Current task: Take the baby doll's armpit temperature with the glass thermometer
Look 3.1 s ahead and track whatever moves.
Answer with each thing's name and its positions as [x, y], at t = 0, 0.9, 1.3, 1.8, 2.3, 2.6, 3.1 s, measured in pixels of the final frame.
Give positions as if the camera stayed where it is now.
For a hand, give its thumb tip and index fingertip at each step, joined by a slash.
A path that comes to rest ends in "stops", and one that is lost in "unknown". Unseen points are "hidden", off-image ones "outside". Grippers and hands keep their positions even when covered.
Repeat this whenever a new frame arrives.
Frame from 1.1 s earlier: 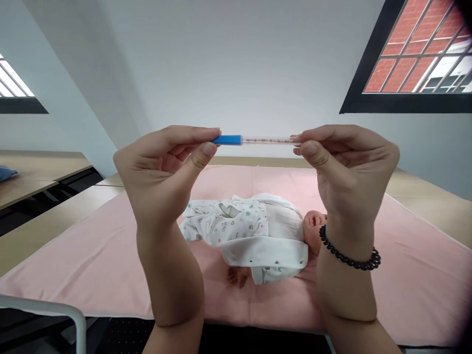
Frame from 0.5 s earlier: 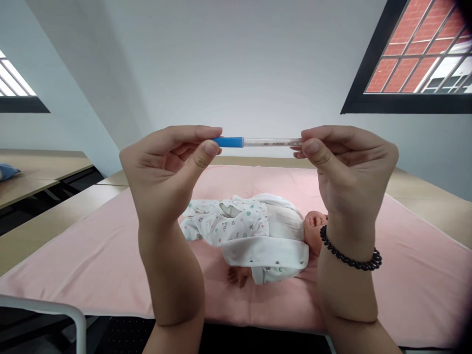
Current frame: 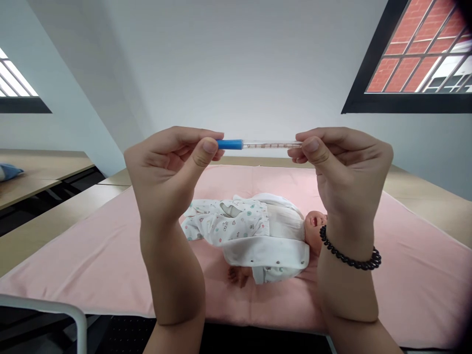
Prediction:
glass thermometer with blue cap: [257, 145] [277, 125] [280, 141] [392, 117] [327, 121] [329, 112] [289, 126]
left hand: [223, 143]/[222, 139] [219, 136]/[225, 133] [184, 121]/[201, 138] [195, 126]/[206, 145] [197, 126]/[206, 145] [217, 147]/[218, 154] [232, 214]/[236, 208]
right hand: [302, 141]/[302, 138] [324, 125]/[317, 132] [322, 128]/[318, 136] [314, 132]/[313, 140] [294, 137]/[292, 140] [299, 129]/[294, 136] [311, 126]/[305, 132]

